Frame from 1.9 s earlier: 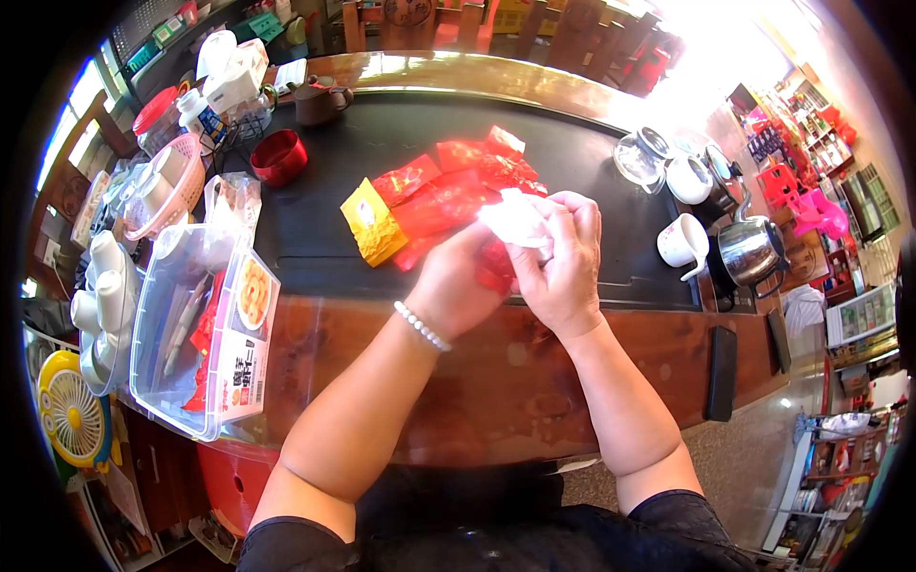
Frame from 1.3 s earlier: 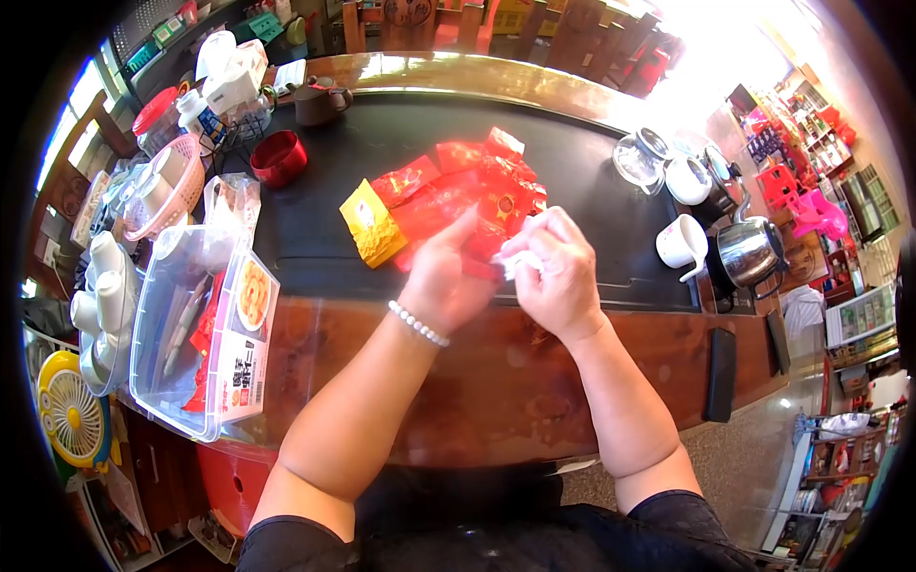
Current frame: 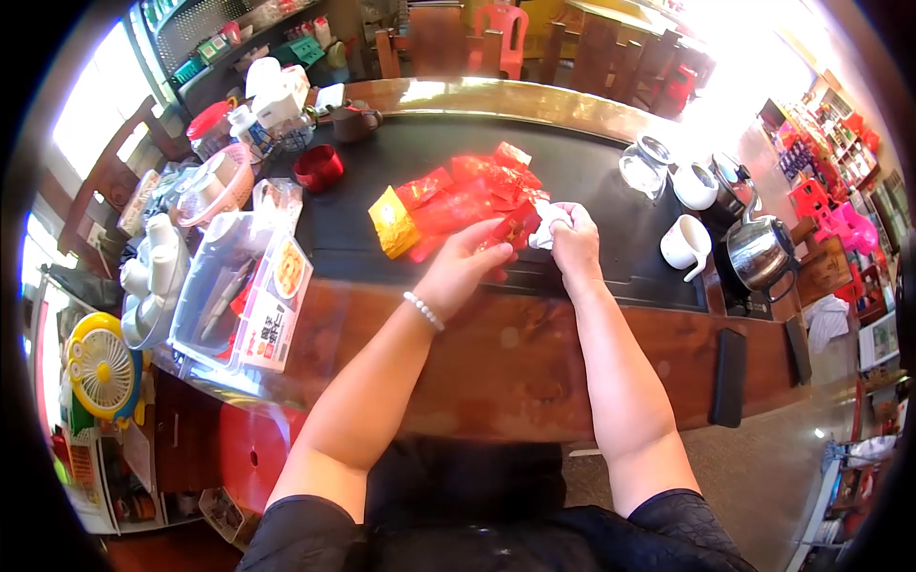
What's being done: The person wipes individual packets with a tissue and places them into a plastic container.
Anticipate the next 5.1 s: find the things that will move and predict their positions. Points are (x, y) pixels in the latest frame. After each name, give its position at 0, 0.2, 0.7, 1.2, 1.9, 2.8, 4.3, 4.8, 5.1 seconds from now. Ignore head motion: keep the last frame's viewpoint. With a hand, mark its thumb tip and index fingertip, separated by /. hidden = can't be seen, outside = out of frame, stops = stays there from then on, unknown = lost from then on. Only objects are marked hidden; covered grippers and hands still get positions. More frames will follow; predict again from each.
crumpled white tissue: (547, 223) (546, 223) (543, 220) (551, 214) (530, 211) (505, 236) (504, 213) (513, 206) (539, 200)
red foil tea packet: (512, 229) (475, 224) hidden hidden hidden hidden hidden hidden hidden
red foil tea packet with gold emblem: hidden hidden hidden hidden (509, 248) hidden hidden (490, 227) (511, 231)
left hand: (510, 247)/(515, 222) (479, 249)/(472, 230) (242, 238)/(225, 198) (507, 239)/(522, 220) (506, 246)/(525, 240) (525, 237)/(527, 216) (477, 197)/(509, 187) (481, 200)/(508, 189) (492, 210)/(522, 203)
right hand: (557, 217)/(550, 211) (557, 224)/(550, 207) (552, 212)/(551, 209) (562, 209)/(557, 203) (539, 215)/(534, 203) (518, 231)/(502, 225) (500, 232)/(493, 208) (515, 219)/(507, 198) (539, 200)/(536, 188)

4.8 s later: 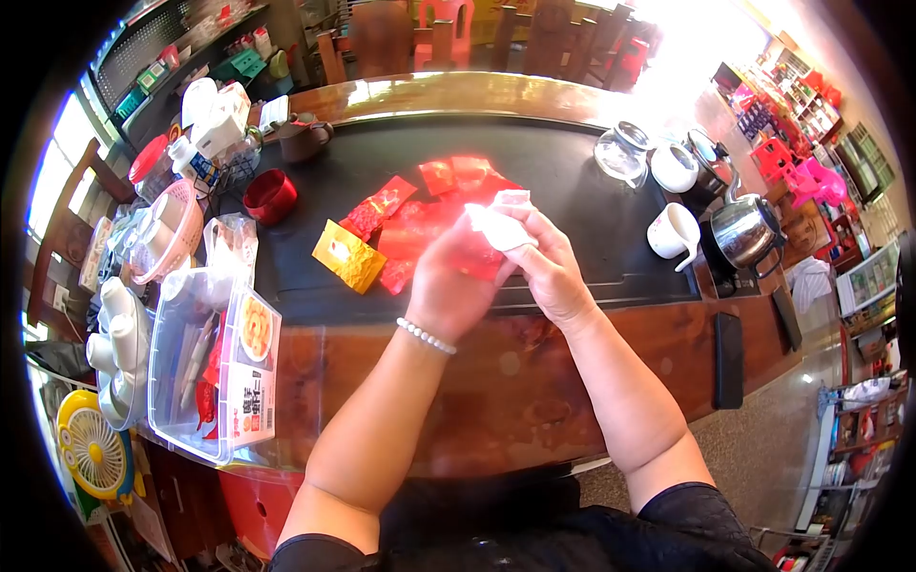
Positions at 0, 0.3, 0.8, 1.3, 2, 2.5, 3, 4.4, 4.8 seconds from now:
crumpled white tissue: (501, 225) (527, 212) (573, 200) (533, 213) (562, 194) (473, 242) (489, 240) (502, 238) (488, 241)
red foil tea packet with gold emblem: (477, 252) (501, 251) (508, 230) (519, 235) (507, 243) (487, 249) (467, 254) (467, 247) (466, 232)
left hand: (464, 222)/(492, 204) (477, 230)/(508, 218) (480, 235)/(499, 212) (514, 248)/(490, 219) (482, 231)/(510, 221) (459, 226)/(495, 214) (446, 218)/(486, 205) (437, 216)/(474, 199) (447, 215)/(477, 204)
right hand: (505, 240)/(492, 215) (528, 213)/(522, 198) (573, 199)/(570, 188) (532, 215)/(527, 205) (560, 202)/(558, 181) (486, 264)/(466, 244) (518, 250)/(495, 258) (519, 253)/(501, 252) (501, 259)/(478, 243)

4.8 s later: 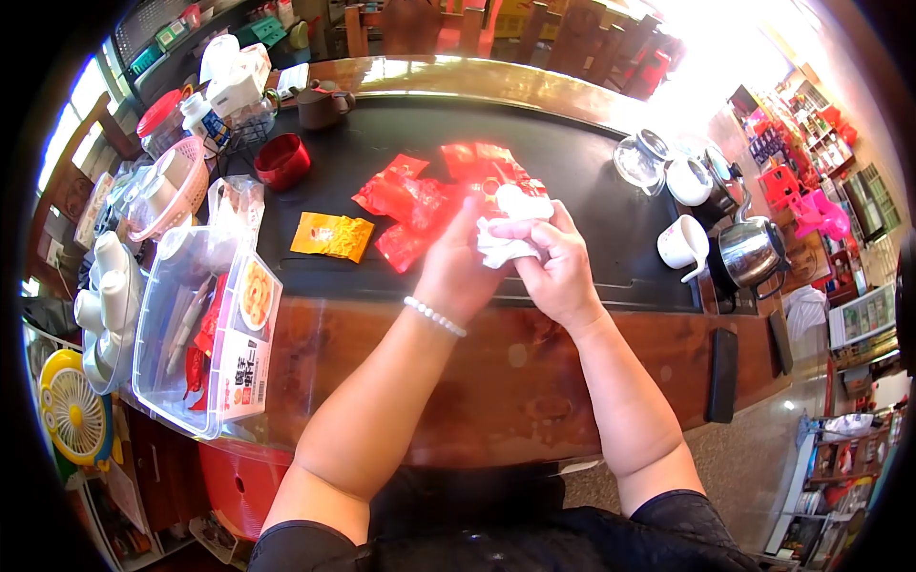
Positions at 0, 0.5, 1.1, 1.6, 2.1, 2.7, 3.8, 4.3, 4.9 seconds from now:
crumpled white tissue: (511, 229) (571, 206) (545, 213) (583, 196) (540, 209) (567, 209) (530, 221) (532, 224) (553, 210)
red foil tea packet with gold emblem: (490, 217) (520, 221) (523, 243) (501, 223) (527, 237) (519, 211) (529, 205) (512, 200) (511, 207)
left hand: (472, 197)/(504, 191) (505, 213)/(520, 210) (532, 240)/(537, 225) (516, 239)/(507, 223) (536, 253)/(523, 209) (517, 229)/(515, 222) (537, 252)/(530, 230) (525, 237)/(516, 220) (501, 213)/(512, 214)
right hand: (521, 248)/(501, 230) (569, 209)/(564, 192) (544, 219)/(542, 200) (579, 211)/(583, 185) (544, 215)/(539, 198) (572, 201)/(562, 185) (530, 226)/(545, 220) (532, 223)/(534, 197) (554, 211)/(548, 186)

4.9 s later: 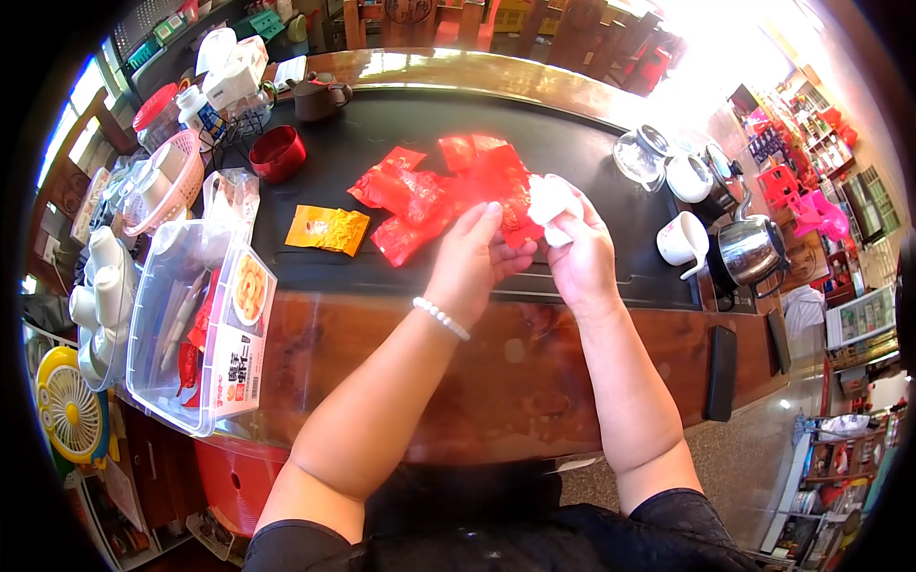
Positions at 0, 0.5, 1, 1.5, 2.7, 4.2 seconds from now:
crumpled white tissue: (552, 204) (549, 217) (537, 216) (566, 199) (542, 215) (567, 206)
red foil tea packet with gold emblem: (510, 200) (513, 193) (509, 199) (526, 210) (504, 201) (534, 238)
left hand: (499, 207)/(510, 208) (494, 206)/(512, 207) (501, 210)/(516, 207) (511, 214)/(529, 213) (499, 209)/(500, 200) (533, 237)/(538, 223)
right hand: (553, 205)/(547, 180) (542, 221)/(541, 183) (537, 217)/(530, 200) (554, 200)/(543, 193) (540, 222)/(529, 187) (580, 190)/(580, 191)

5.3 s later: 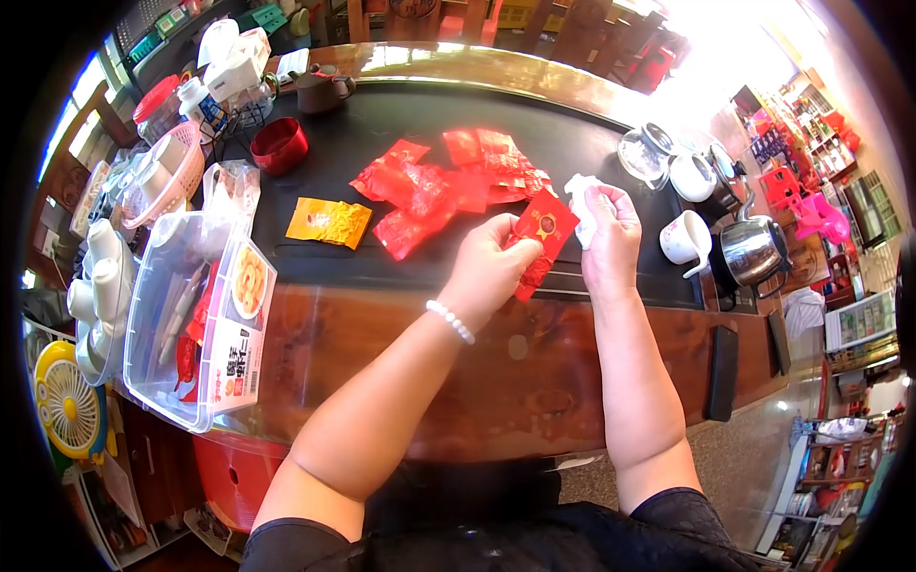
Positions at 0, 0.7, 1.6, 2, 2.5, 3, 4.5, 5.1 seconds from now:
crumpled white tissue: (581, 202) (572, 199) (573, 208) (532, 207) (563, 226) (562, 216) (543, 209) (538, 228)
red foil tea packet with gold emblem: (540, 242) (542, 246) (529, 223) (525, 233) (536, 214) (535, 226) hidden hidden
yellow foil tea packet: (328, 222) (328, 222) (328, 222) (328, 222) (328, 222) hidden hidden (418, 195)
left hand: (539, 243)/(542, 238) (543, 253)/(544, 247) (537, 238)/(539, 215) (516, 223)/(536, 229) (504, 197)/(539, 217) (515, 218)/(541, 230) (360, 229)/(362, 192) (405, 209)/(377, 162)
right hand: (591, 186)/(591, 186) (564, 198)/(569, 199) (576, 191)/(582, 183) (549, 207)/(532, 176) (568, 184)/(563, 191) (571, 186)/(563, 197) (548, 203)/(543, 198) (546, 207)/(537, 179)

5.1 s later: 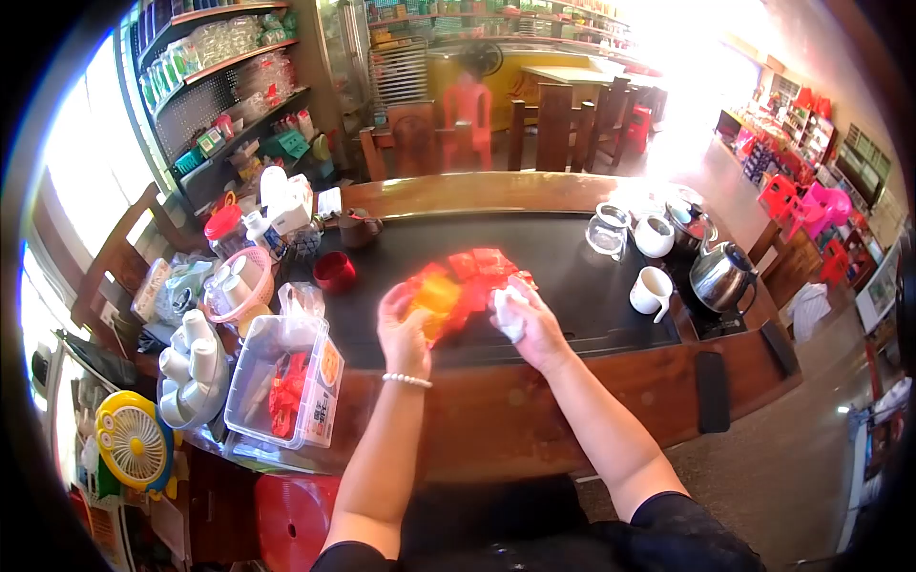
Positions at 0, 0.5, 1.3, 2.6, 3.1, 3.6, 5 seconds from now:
crumpled white tissue: (510, 312) (510, 299) (478, 296) (478, 308) (517, 282) (478, 306) (520, 279)
yellow foil tea packet: (434, 303) (491, 298) (486, 291) (489, 292) (484, 297) (486, 287) (506, 309)
left hand: (426, 312)/(405, 284) (466, 294)/(488, 286) (465, 297)/(487, 285) (465, 294)/(490, 285) (461, 292)/(484, 282) (458, 291)/(485, 283) (508, 329)/(518, 296)
right hand: (509, 297)/(505, 281) (504, 291)/(505, 284) (488, 312)/(478, 302) (486, 323)/(480, 320) (519, 296)/(516, 286) (473, 322)/(476, 308) (523, 291)/(518, 281)

